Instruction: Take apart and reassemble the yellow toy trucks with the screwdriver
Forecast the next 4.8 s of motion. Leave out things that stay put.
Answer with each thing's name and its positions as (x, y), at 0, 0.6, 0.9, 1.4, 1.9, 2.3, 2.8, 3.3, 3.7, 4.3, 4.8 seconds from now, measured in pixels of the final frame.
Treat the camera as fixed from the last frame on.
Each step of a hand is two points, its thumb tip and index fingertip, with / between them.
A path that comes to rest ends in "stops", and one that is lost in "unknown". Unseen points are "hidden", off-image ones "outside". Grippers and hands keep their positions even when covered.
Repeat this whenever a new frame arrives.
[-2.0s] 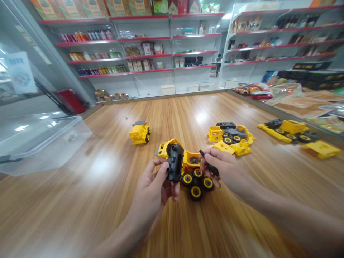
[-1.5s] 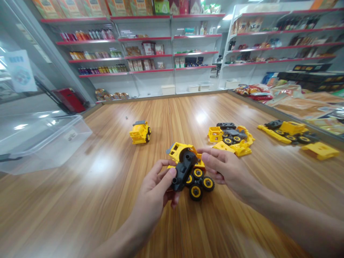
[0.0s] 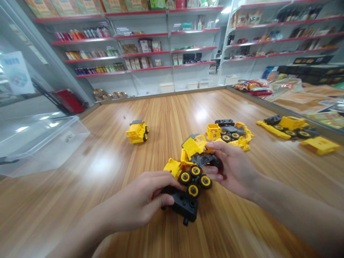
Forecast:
black screwdriver: (216, 162) (209, 165) (201, 154) (204, 165) (213, 145) (212, 171) (205, 189) (213, 204) (213, 191) (208, 197) (211, 185)
yellow truck cab: (195, 147) (191, 154) (190, 159) (185, 169) (197, 153) (189, 165) (186, 180) (186, 188) (173, 172) (180, 178) (184, 173)
gray cab roof: (190, 139) (186, 148) (184, 153) (177, 165) (189, 146) (188, 153) (192, 168) (170, 188) (163, 175) (175, 185) (180, 179)
gray cab interior piece: (202, 160) (196, 173) stops
left hand: (173, 198)/(185, 194) (176, 206)/(190, 191) (176, 211)/(182, 175) (177, 208)/(181, 181) (177, 208)/(183, 177) (183, 186)/(174, 155) (188, 193)/(177, 165) (188, 210)/(187, 164) (178, 177)/(174, 162) (183, 189)/(184, 166) (178, 187)/(186, 166)
right hand: (208, 146)/(204, 153) (197, 155)/(204, 162) (193, 161)/(197, 166) (191, 174)/(189, 176) (203, 155)/(201, 157) (194, 182)/(183, 169) (192, 193)/(186, 195) (193, 189)/(205, 205) (198, 188)/(197, 201) (196, 198)/(201, 212) (198, 184)/(201, 197)

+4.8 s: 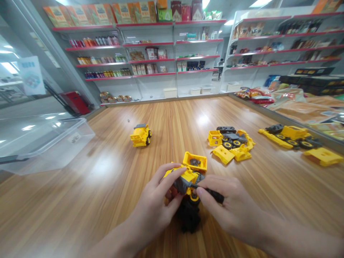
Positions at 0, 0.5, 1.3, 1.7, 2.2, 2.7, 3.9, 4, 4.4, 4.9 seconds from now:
black screwdriver: (212, 193) (216, 192) (220, 199) (217, 197) (215, 194) (215, 196) (213, 211) (213, 210) (215, 163) (216, 194)
yellow truck cab: (185, 178) (184, 177) (182, 223) (184, 222) (183, 220) (184, 225) (184, 242) (184, 241) (180, 235) (181, 209)
gray cab roof: (181, 185) (184, 187) (181, 198) (182, 198) (181, 195) (183, 199) (188, 219) (190, 217) (202, 158) (197, 165)
left hand: (179, 193)/(187, 172) (172, 195)/(190, 179) (189, 210)/(192, 188) (191, 209)/(192, 189) (193, 205)/(192, 188) (195, 206)/(194, 193) (190, 223)/(188, 169) (191, 225)/(192, 171) (188, 205)/(194, 179) (186, 196)/(180, 166)
right hand: (198, 191)/(202, 204) (204, 189)/(200, 198) (204, 196)/(216, 210) (203, 196)/(205, 205) (202, 193)/(204, 201) (199, 195)/(201, 202) outside/(175, 214) (203, 257)/(177, 211) (202, 166)/(200, 153) (193, 223)/(188, 179)

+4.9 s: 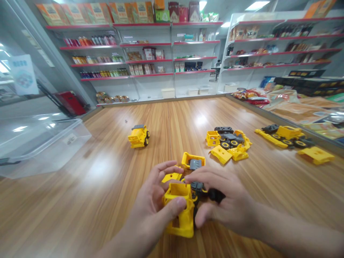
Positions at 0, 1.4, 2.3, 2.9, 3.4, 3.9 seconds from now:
black screwdriver: (215, 194) (223, 170) (211, 167) (228, 190) (300, 210) outside
black truck chassis: hidden (185, 210) (185, 210) (204, 222) (276, 247) (343, 230)
yellow truck cab: (180, 210) (213, 179) (212, 182) (229, 204) (299, 227) outside
gray cab interior piece: (197, 186) (197, 186) (193, 180) (214, 204) (281, 227) (340, 220)
yellow dump bed: (193, 161) (193, 161) (192, 160) (213, 171) (278, 187) (334, 181)
yellow truck body panel: (171, 177) (174, 171) (175, 170) (194, 178) (247, 188) (309, 183)
bunch of black and yellow wheels: (198, 191) (198, 191) (193, 190) (217, 212) (288, 237) outside
left hand: (185, 197)/(179, 167) (192, 230)/(182, 172) (194, 219)/(187, 170) (212, 222)/(212, 191) (276, 243)/(274, 209) outside/(337, 204)
right hand: (192, 224)/(187, 180) (219, 183)/(203, 165) (213, 176)/(191, 168) (217, 195)/(208, 186) (281, 209)/(266, 201) outside/(321, 189)

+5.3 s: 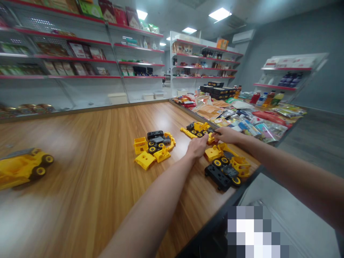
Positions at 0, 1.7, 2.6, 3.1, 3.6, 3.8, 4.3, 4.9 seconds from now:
black screwdriver: hidden (63, 211) (101, 211) (100, 210) (98, 214) (93, 214) (91, 219) (103, 216)
yellow toy cement mixer truck: (21, 168) (24, 168) (92, 200) (92, 199) (97, 203) (94, 204) (95, 206) (94, 206)
black wheel with yellow hub: (39, 172) (31, 176) (92, 212) (91, 212) (95, 214) (92, 214) (87, 219) (82, 220)
black wheel with yellow hub: (48, 160) (49, 159) (116, 184) (117, 183) (120, 186) (117, 187) stops
wide yellow truck cover panel: (211, 138) (202, 138) stops
left hand: (210, 141)/(208, 138) (80, 181)/(79, 170) (53, 230)/(58, 192) (54, 227)/(55, 193) (66, 237)/(61, 205) (60, 231)/(54, 204) (59, 237)/(55, 209) (59, 235)/(54, 207)
right hand: (212, 138)/(212, 136) (70, 213)/(65, 217) (91, 218)/(93, 223) (89, 216)/(90, 223) (100, 218)/(106, 226) (93, 220)/(101, 224) (96, 218)/(101, 227) (96, 221)/(93, 228)

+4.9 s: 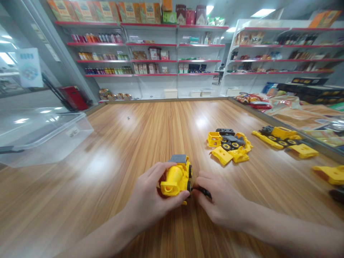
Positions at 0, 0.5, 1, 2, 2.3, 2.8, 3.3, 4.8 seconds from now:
black screwdriver: (203, 191) (204, 191) (203, 190) (204, 185) (202, 186) (207, 179) (211, 173) (211, 180)
yellow toy cement mixer truck: (176, 178) (176, 177) (176, 178) (170, 169) (168, 166) (168, 166) (173, 174) (175, 181)
black wheel with yellow hub: (190, 171) (191, 171) (191, 171) (186, 164) (184, 158) (185, 160) (194, 167) (195, 174)
left hand: (185, 191)/(178, 168) (184, 190)/(178, 168) (184, 190)/(178, 169) (175, 177)/(171, 161) (170, 170)/(167, 159) (170, 170)/(167, 160) (175, 189)/(171, 167) (181, 196)/(177, 172)
right hand: (197, 193)/(196, 197) (197, 190)/(198, 198) (198, 192)/(197, 196) (199, 191)/(197, 185) (198, 193)/(200, 189) (200, 177)/(201, 184) (202, 171)/(201, 175) (202, 176)/(205, 186)

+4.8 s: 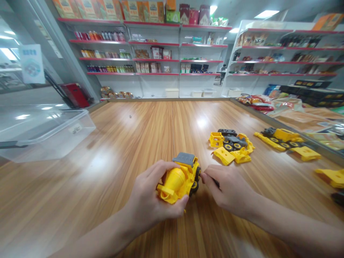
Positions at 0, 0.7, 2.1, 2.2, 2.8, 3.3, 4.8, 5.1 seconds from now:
black screwdriver: (213, 180) (215, 178) (212, 177) (212, 175) (202, 176) (215, 174) (212, 178) (212, 178)
yellow toy cement mixer truck: (178, 180) (178, 179) (177, 177) (176, 177) (176, 176) (175, 177) (175, 177) (170, 169)
left hand: (183, 195)/(180, 172) (183, 195)/(180, 171) (181, 191)/(177, 169) (180, 189)/(175, 168) (182, 188)/(177, 169) (181, 190)/(176, 169) (182, 189)/(177, 169) (178, 178)/(171, 163)
right hand: (204, 176)/(207, 186) (205, 174)/(209, 184) (201, 181)/(202, 171) (202, 180)/(202, 170) (208, 175)/(198, 166) (209, 172)/(202, 163) (204, 179)/(199, 169) (210, 181)/(204, 175)

